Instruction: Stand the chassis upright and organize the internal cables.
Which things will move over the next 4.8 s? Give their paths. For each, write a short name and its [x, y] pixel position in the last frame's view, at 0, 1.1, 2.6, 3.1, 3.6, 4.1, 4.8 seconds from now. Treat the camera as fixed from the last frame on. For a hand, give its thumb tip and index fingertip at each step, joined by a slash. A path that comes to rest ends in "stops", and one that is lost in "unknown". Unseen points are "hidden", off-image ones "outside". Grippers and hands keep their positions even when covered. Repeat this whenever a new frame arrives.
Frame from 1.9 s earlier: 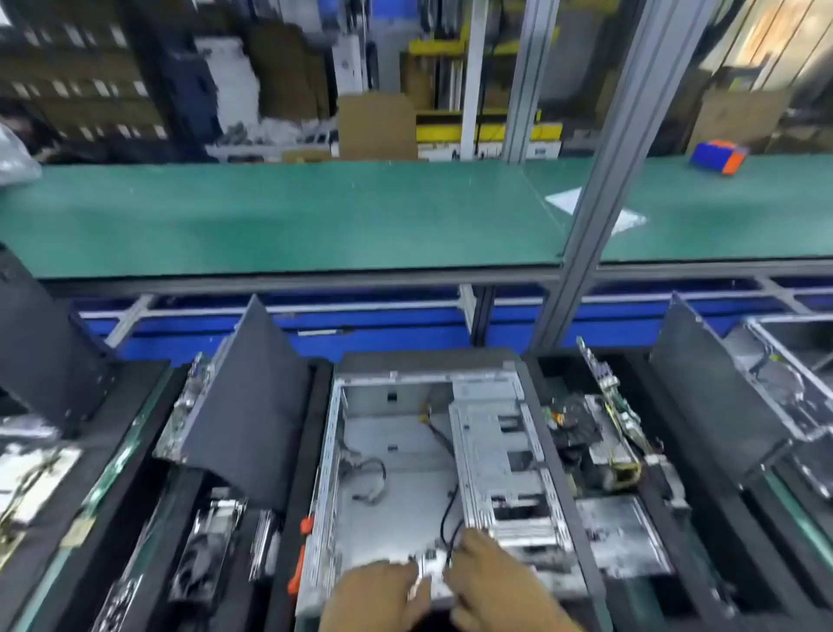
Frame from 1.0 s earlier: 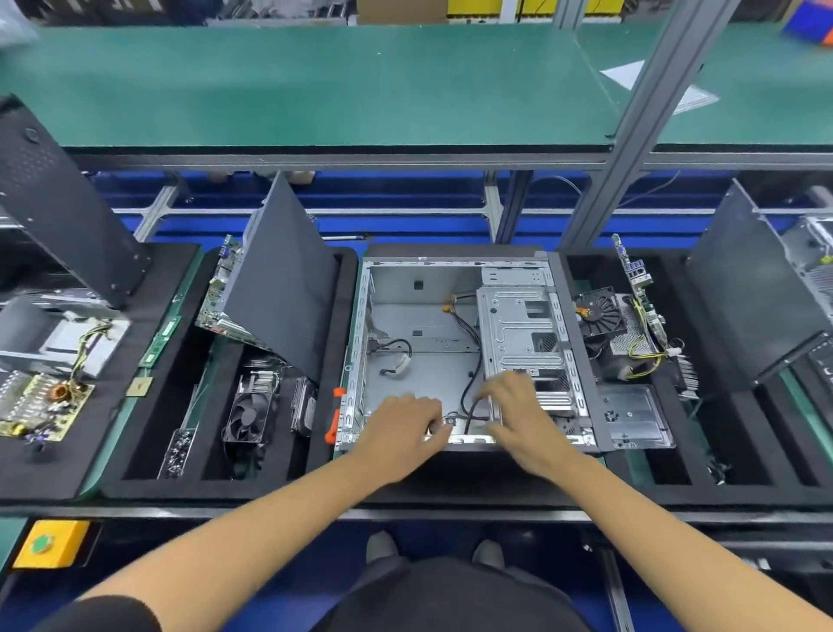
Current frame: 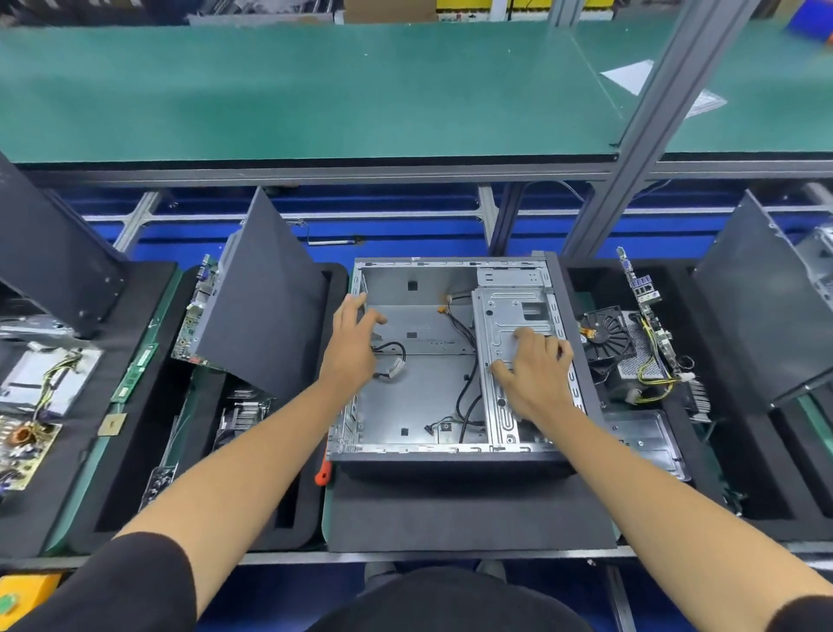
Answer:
grey computer chassis: [456, 362] [461, 336] [452, 259] [459, 227] [466, 236] [466, 241] [466, 234]
left hand: [350, 353]/[382, 326] [377, 275]/[357, 273] [314, 154]/[340, 186] [301, 153]/[340, 176] [341, 128]/[373, 172] [375, 137]/[353, 166] [358, 150]/[314, 144]
right hand: [496, 361]/[517, 344] [534, 271]/[569, 249] [550, 197]/[566, 180] [563, 192]/[583, 167] [621, 150]/[594, 175] [597, 169]/[580, 168] [594, 160]/[580, 167]

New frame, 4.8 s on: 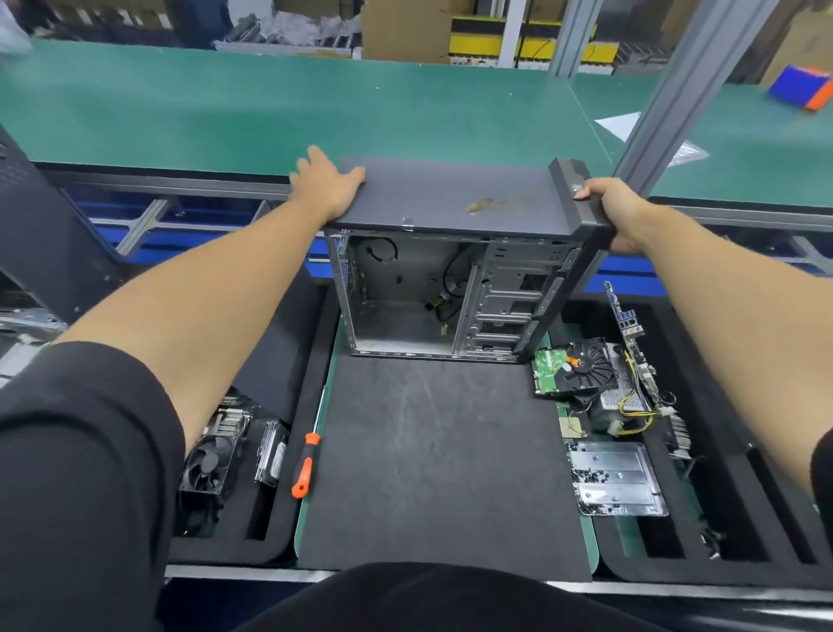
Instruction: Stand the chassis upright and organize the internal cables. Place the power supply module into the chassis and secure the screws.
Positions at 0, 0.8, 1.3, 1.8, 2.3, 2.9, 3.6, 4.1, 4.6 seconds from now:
hard drive with green circuit board: [556, 371] [556, 371] [556, 371] [570, 375] [572, 367] [601, 375] [625, 402] [673, 423] [684, 429]
black cooling fan: [588, 364] [588, 364] [588, 364] [588, 363] hidden hidden hidden [577, 387] [577, 387]
silver metal drive bracket: [616, 478] [616, 478] [616, 478] [616, 478] [616, 478] [616, 478] [616, 478] [616, 478] [633, 485]
left hand: [361, 173]/[321, 165] [415, 405]/[407, 383] [508, 407]/[507, 386] [558, 403]/[563, 366] [577, 405]/[562, 332] [599, 347]/[607, 374] [591, 369]/[592, 388] [619, 530]/[609, 445] [608, 523]/[614, 452]
right hand: [579, 197]/[567, 202] [544, 392]/[539, 393] [597, 379]/[618, 367] [592, 370]/[611, 370] [583, 365]/[593, 362] [607, 406]/[608, 366] [645, 388]/[648, 383] [680, 407]/[672, 394] [694, 413]/[699, 411]

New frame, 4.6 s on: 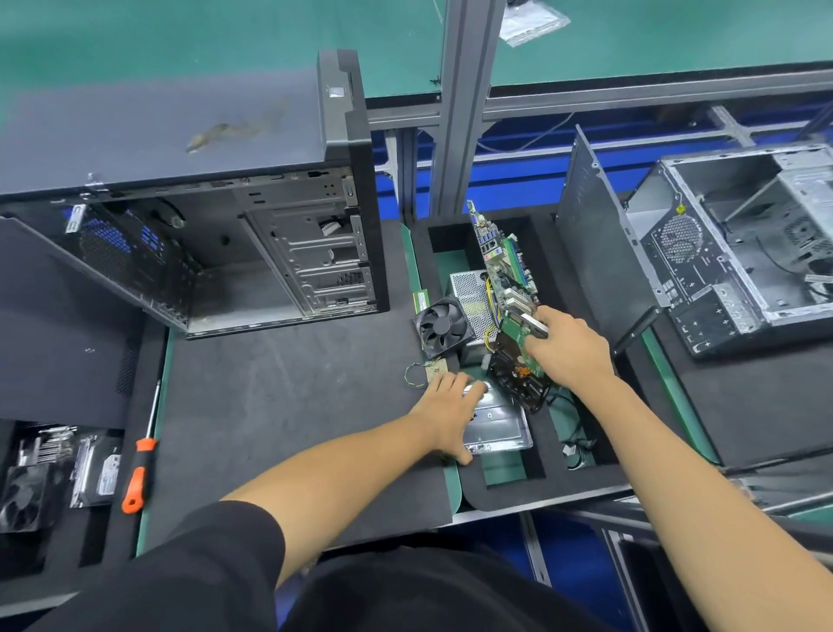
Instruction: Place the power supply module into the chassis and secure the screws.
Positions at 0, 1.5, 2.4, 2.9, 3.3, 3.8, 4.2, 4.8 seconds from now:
hard drive with green circuit board: [521, 362] [514, 438] [512, 433] [506, 434] [490, 420] [507, 449] stops
silver metal drive bracket: [493, 420] [458, 443] [465, 436] [460, 443] [457, 444] [475, 426] [507, 423] [504, 418]
left hand: [467, 463]/[477, 388] [413, 462]/[467, 407] [430, 465]/[463, 405] [418, 469]/[457, 413] [414, 470]/[457, 413] [443, 466]/[463, 403] [484, 463]/[490, 398] [470, 378]/[458, 348]
right hand: [534, 342]/[540, 338] [500, 408]/[503, 386] [497, 391]/[508, 372] [495, 384]/[503, 377] [490, 374]/[504, 376] [516, 379]/[489, 369] [502, 363]/[483, 362] [498, 346]/[494, 339]

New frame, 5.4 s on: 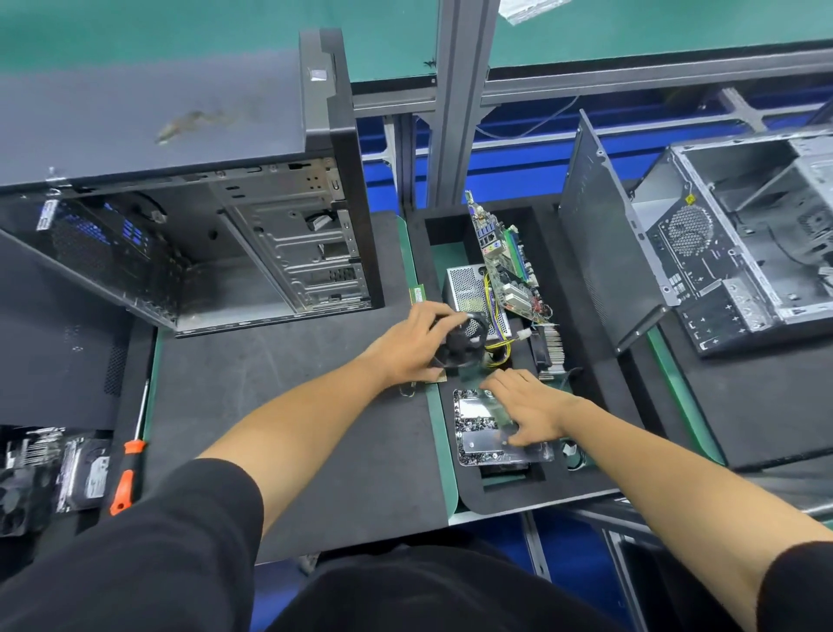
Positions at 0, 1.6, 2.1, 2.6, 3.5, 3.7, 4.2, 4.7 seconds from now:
black cooling fan: [461, 341] [493, 361] [495, 371] [495, 378] [497, 384] [493, 384] [480, 369] [480, 369]
left hand: [436, 371]/[453, 311] [482, 383]/[490, 365] [490, 383]/[496, 378] [473, 366]/[501, 362] [497, 370]/[519, 366] [503, 384]/[505, 374] [483, 320]/[484, 317] [506, 312]/[475, 277]
right hand: [504, 438]/[485, 387] [505, 318]/[511, 325] [486, 310]/[493, 310] [494, 298]/[494, 304] [468, 306]/[479, 281] [456, 306]/[467, 279] [495, 283]/[489, 281] [510, 265]/[499, 267]

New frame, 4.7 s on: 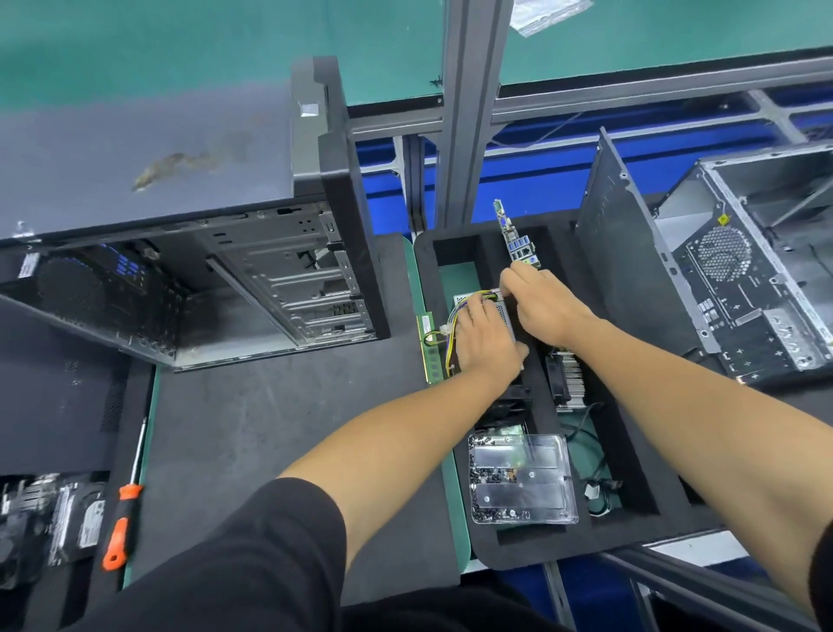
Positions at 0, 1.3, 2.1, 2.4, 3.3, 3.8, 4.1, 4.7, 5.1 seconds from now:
grey power supply with yellow wires: [484, 332] [479, 283] [409, 375] [329, 417] [275, 419] [276, 415] [270, 414] [247, 411] [244, 413]
left hand: [520, 346]/[486, 307] [505, 280]/[463, 242] [436, 382]/[412, 327] [347, 415]/[313, 363] [220, 405]/[204, 405] [220, 408]/[227, 388] [269, 452]/[238, 414] [311, 431]/[260, 404] [191, 419]/[196, 415]
right hand: [524, 297]/[512, 298] [526, 312]/[507, 283] [484, 323]/[486, 297] [393, 368]/[394, 353] [296, 387]/[323, 341] [227, 428]/[271, 373] [295, 385]/[282, 368] [353, 383]/[344, 380] [290, 470]/[291, 427]

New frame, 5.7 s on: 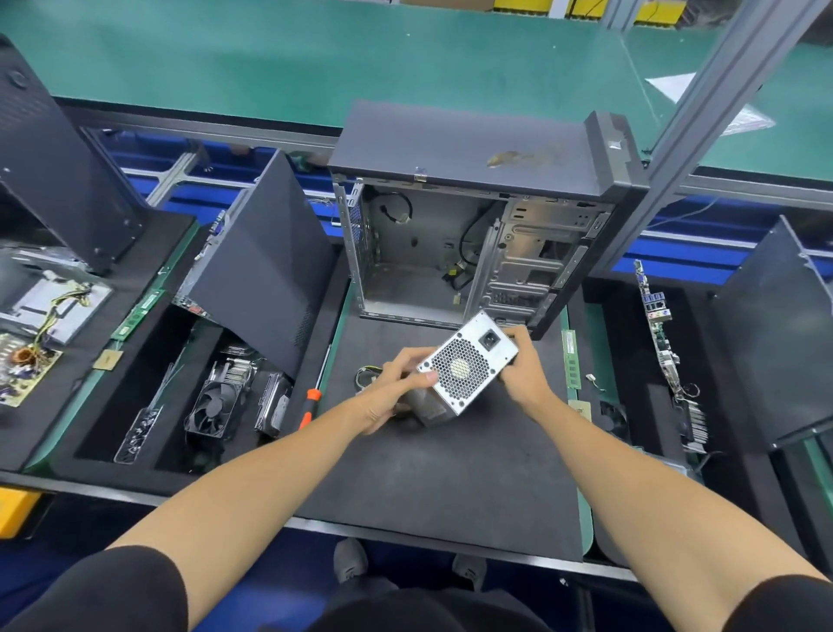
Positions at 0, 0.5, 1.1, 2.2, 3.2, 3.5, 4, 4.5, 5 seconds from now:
grey power supply with yellow wires: [458, 369] [458, 378] [468, 372] [470, 323] [431, 377] [399, 362] [395, 374] stops
left hand: [442, 375]/[439, 355] [441, 394]/[440, 362] [448, 437]/[436, 368] [416, 332]/[406, 312] [423, 343]/[409, 321] [436, 374]/[376, 336] [396, 408]/[392, 345] [384, 396]/[422, 337] [381, 395]/[421, 337]
right hand: [490, 367]/[493, 347] [487, 367]/[472, 316] [464, 352]/[497, 320] [470, 338]/[445, 285] [407, 339]/[447, 311] [428, 297]/[428, 322] [464, 383]/[442, 340] [489, 360]/[465, 349] [465, 346]/[466, 328]

